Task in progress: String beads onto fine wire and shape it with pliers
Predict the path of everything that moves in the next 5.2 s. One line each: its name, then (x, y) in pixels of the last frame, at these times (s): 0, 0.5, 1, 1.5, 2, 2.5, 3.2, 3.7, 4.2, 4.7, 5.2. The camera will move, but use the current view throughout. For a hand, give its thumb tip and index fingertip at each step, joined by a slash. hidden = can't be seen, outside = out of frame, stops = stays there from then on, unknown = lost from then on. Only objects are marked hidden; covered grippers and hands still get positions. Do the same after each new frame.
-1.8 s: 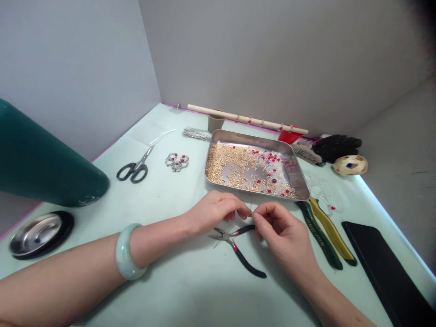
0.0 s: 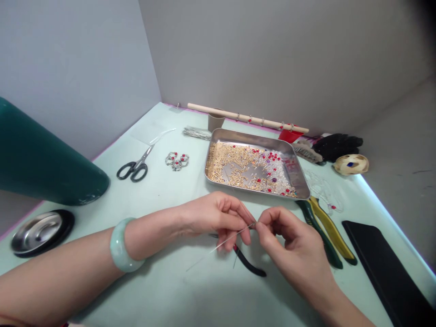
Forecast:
black-handled needle-nose pliers: (238, 244) (238, 244) (238, 244) (238, 244) (238, 244) (238, 244) (238, 244) (243, 243) (267, 228) (263, 211) (262, 211)
fine wire with beads: (253, 225) (251, 224) (243, 213) (245, 210) (245, 208) (244, 213) (241, 207) (240, 203) (239, 195) (239, 202) (239, 197)
left hand: (255, 226)/(256, 229) (250, 226)/(251, 226) (250, 205)/(243, 215) (249, 206)/(243, 215) (248, 206)/(247, 210) (249, 210)/(243, 215) (245, 203)/(240, 209) (243, 198)/(239, 206) (240, 190)/(240, 199) (240, 197)/(239, 205) (239, 191)/(242, 205)
right hand: (259, 224)/(262, 231) (257, 224)/(261, 231) (240, 225)/(244, 238) (241, 220)/(249, 237) (244, 220)/(249, 237) (244, 225)/(253, 243) (248, 234)/(252, 226) (265, 258)/(246, 242) (274, 233)/(264, 233) (266, 216)/(258, 211) (264, 217)/(256, 207)

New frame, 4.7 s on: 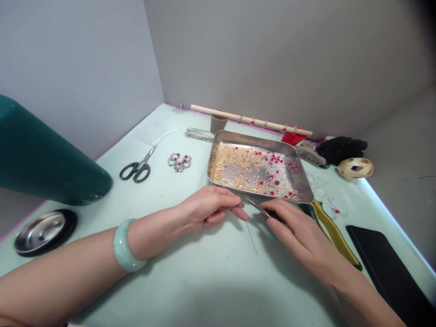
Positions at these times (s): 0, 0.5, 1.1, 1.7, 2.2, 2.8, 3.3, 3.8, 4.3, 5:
black-handled needle-nose pliers: (268, 215) (267, 215) (264, 215) (263, 216) (263, 217) (260, 219) (258, 217) (258, 218) (256, 218) (257, 221)
fine wire with beads: (242, 204) (241, 199) (239, 198) (239, 200) (239, 201) (239, 198) stops
right hand: (269, 219)/(260, 214) (267, 220)/(259, 210) (264, 220)/(258, 213) (265, 222)/(259, 216) (264, 223)/(257, 219) (261, 219)/(255, 224) (261, 219)/(256, 225) (259, 218)/(253, 225) (258, 219)/(251, 223) (255, 215)/(247, 224)

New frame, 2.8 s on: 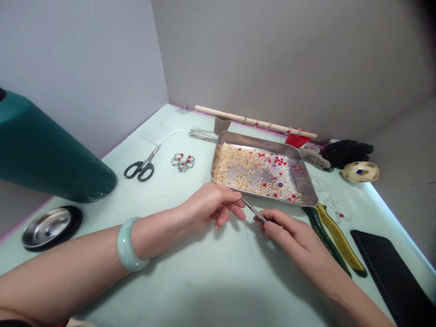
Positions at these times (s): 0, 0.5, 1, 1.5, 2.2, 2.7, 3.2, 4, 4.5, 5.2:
left hand: (241, 195)/(243, 207) (242, 196)/(245, 208) (245, 203)/(242, 207) (247, 203)/(242, 207) (246, 202)/(242, 207) (245, 203)/(240, 198) (243, 192)/(238, 204) (243, 194)/(241, 200) (244, 196)/(240, 202) (244, 193)/(241, 197)

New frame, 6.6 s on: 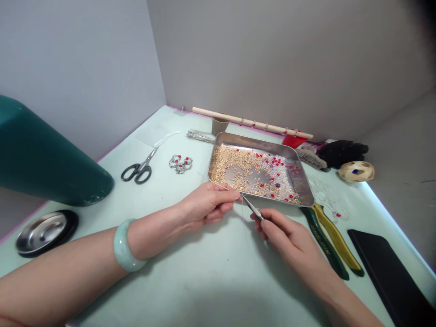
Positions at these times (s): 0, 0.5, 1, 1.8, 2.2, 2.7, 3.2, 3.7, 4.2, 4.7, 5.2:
black-handled needle-nose pliers: (262, 219) (261, 219) (260, 220) (265, 217) (264, 218) (264, 216) (263, 222) (254, 228) (253, 226) stops
fine wire with beads: (242, 196) (241, 196) (241, 197) (248, 206) (250, 208) (248, 208) (242, 197) (241, 195) stops
left hand: (243, 194)/(243, 202) (242, 195)/(241, 203) (242, 196)/(240, 204) (248, 202)/(247, 209) (250, 204)/(252, 209) (249, 202)/(251, 212) (243, 194)/(246, 203) (242, 189)/(247, 202) (243, 191)/(247, 202) stops
right hand: (261, 219)/(254, 225) (260, 221)/(255, 227) (258, 222)/(256, 231) (252, 223)/(251, 219) (249, 222)/(249, 220) (251, 222)/(251, 219) (263, 216)/(255, 227) (254, 224)/(243, 235) (254, 220)/(242, 229) (253, 221)/(241, 228) (250, 220)/(243, 229)

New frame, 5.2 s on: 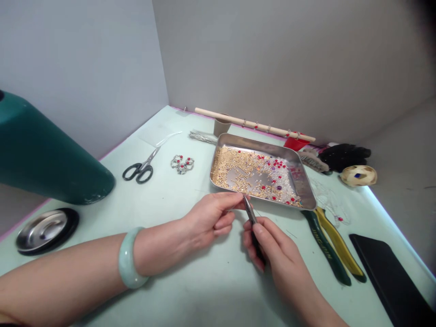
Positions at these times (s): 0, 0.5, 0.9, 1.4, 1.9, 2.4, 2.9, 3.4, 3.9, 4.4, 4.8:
right hand: (252, 222)/(244, 231) (250, 222)/(246, 235) (251, 220)/(244, 231) (252, 221)/(243, 231) (251, 222)/(246, 233) (254, 221)/(244, 230) (252, 222)/(244, 230) (250, 222)/(245, 234) (252, 223)/(243, 230) (255, 221)/(243, 227) (260, 222)/(241, 223)

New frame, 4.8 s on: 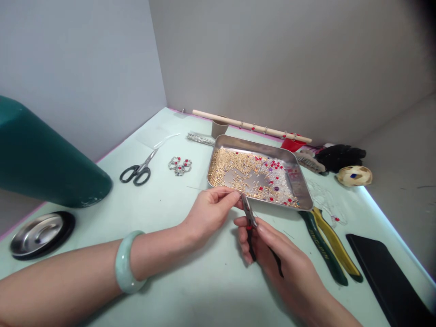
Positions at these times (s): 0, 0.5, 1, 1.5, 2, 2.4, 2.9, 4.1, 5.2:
black-handled needle-nose pliers: (253, 229) (252, 232) (250, 230) (250, 230) (251, 229) (250, 230) (250, 230) (251, 234) (266, 232)
fine wire with beads: (241, 193) (242, 194) (243, 198) (242, 198) (243, 197) (243, 197) (241, 196) (233, 190) (247, 210)
left hand: (241, 192)/(247, 202) (242, 194)/(249, 202) (243, 198)/(250, 198) (243, 199)/(250, 198) (242, 198)/(249, 199) (242, 200)/(248, 196) (242, 196)/(251, 202) (233, 189)/(238, 194) (250, 208)/(249, 212)
right hand: (257, 223)/(238, 224) (250, 225)/(236, 229) (247, 226)/(234, 227) (245, 225)/(234, 230) (250, 223)/(237, 227) (247, 224)/(234, 228) (246, 225)/(234, 231) (246, 234)/(238, 230) (252, 226)/(257, 237)

